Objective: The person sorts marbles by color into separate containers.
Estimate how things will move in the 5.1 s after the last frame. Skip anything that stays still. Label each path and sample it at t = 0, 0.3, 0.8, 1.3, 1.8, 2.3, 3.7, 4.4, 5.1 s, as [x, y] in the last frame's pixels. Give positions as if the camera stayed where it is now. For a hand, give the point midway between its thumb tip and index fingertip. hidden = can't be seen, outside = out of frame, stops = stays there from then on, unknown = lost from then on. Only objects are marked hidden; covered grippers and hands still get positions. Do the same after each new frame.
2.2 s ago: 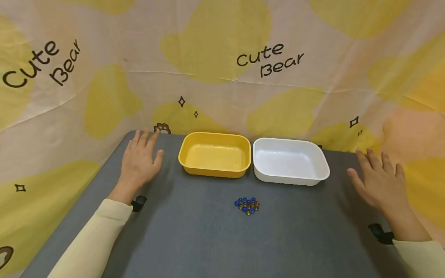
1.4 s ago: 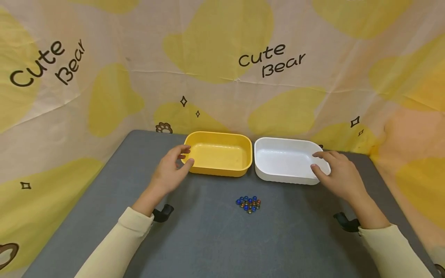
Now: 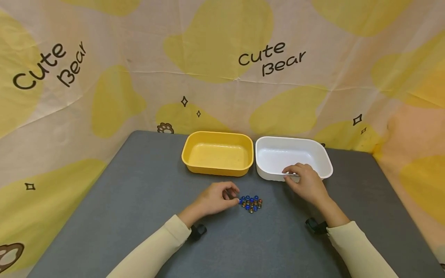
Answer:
dark blue marble: [241, 202] [241, 202] [241, 201] [241, 201] [237, 191] [232, 178] [225, 148] [221, 153] [220, 156]
left hand: [236, 198] [237, 200] [238, 203] [237, 203] [235, 194] [230, 180] [224, 150] [220, 154] [219, 157]

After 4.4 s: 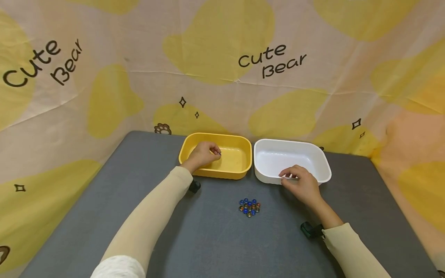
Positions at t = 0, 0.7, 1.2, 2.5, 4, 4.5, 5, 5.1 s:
dark blue marble: [220, 155] [219, 158] hidden [236, 151] stops
left hand: [218, 156] [217, 159] [219, 155] [228, 165] [240, 199] stops

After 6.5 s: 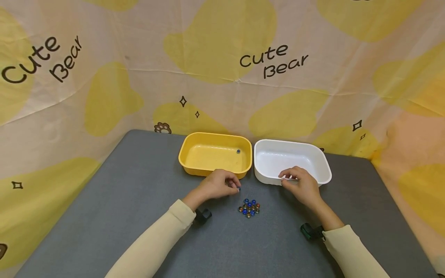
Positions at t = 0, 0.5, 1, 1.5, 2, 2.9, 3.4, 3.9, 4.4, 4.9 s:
light blue marble: [238, 189] [237, 181] [234, 170] [228, 159] [221, 152] [220, 152] [219, 153] [223, 153] [230, 154] [230, 154]
left hand: [236, 191] [234, 183] [232, 171] [226, 160] [219, 153] [218, 154] [218, 156] [219, 152] [217, 150] [214, 152]

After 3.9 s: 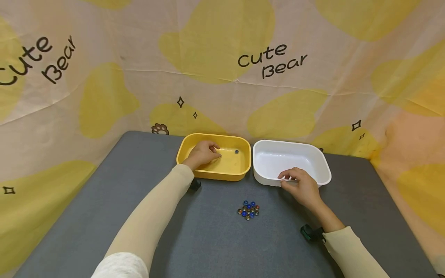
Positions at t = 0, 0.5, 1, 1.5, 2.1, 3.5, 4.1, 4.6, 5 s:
light blue marble: [229, 155] [239, 153] stops
left hand: [218, 153] [216, 151] [213, 153] [212, 161] [224, 185] [243, 203] stops

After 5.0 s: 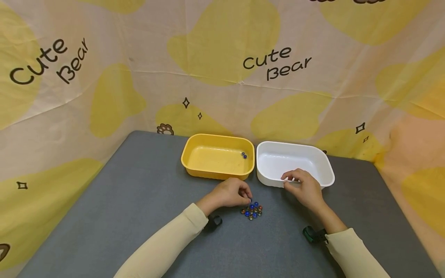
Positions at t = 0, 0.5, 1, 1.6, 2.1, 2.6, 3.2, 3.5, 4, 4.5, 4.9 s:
light blue marble: [250, 201] [249, 194] [245, 183] [239, 168] [234, 161] [229, 159] [226, 161] [225, 162] [228, 159] [233, 155] [233, 155]
left hand: [247, 201] [246, 195] [242, 183] [237, 169] [232, 163] [226, 160] [223, 161] [222, 162] [223, 159] stops

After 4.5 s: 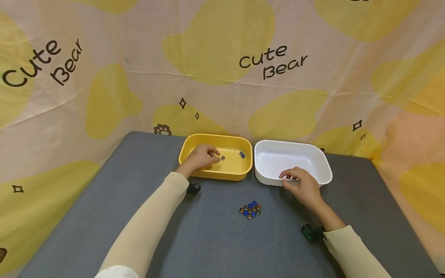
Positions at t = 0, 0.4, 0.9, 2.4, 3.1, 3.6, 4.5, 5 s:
dark blue marble: [254, 203] [254, 203] [254, 203] [254, 203] [256, 202] [256, 202] [256, 201] [256, 193]
left hand: [218, 158] [218, 157] [221, 159] [248, 195] [254, 203] [253, 204] [253, 202] [253, 195]

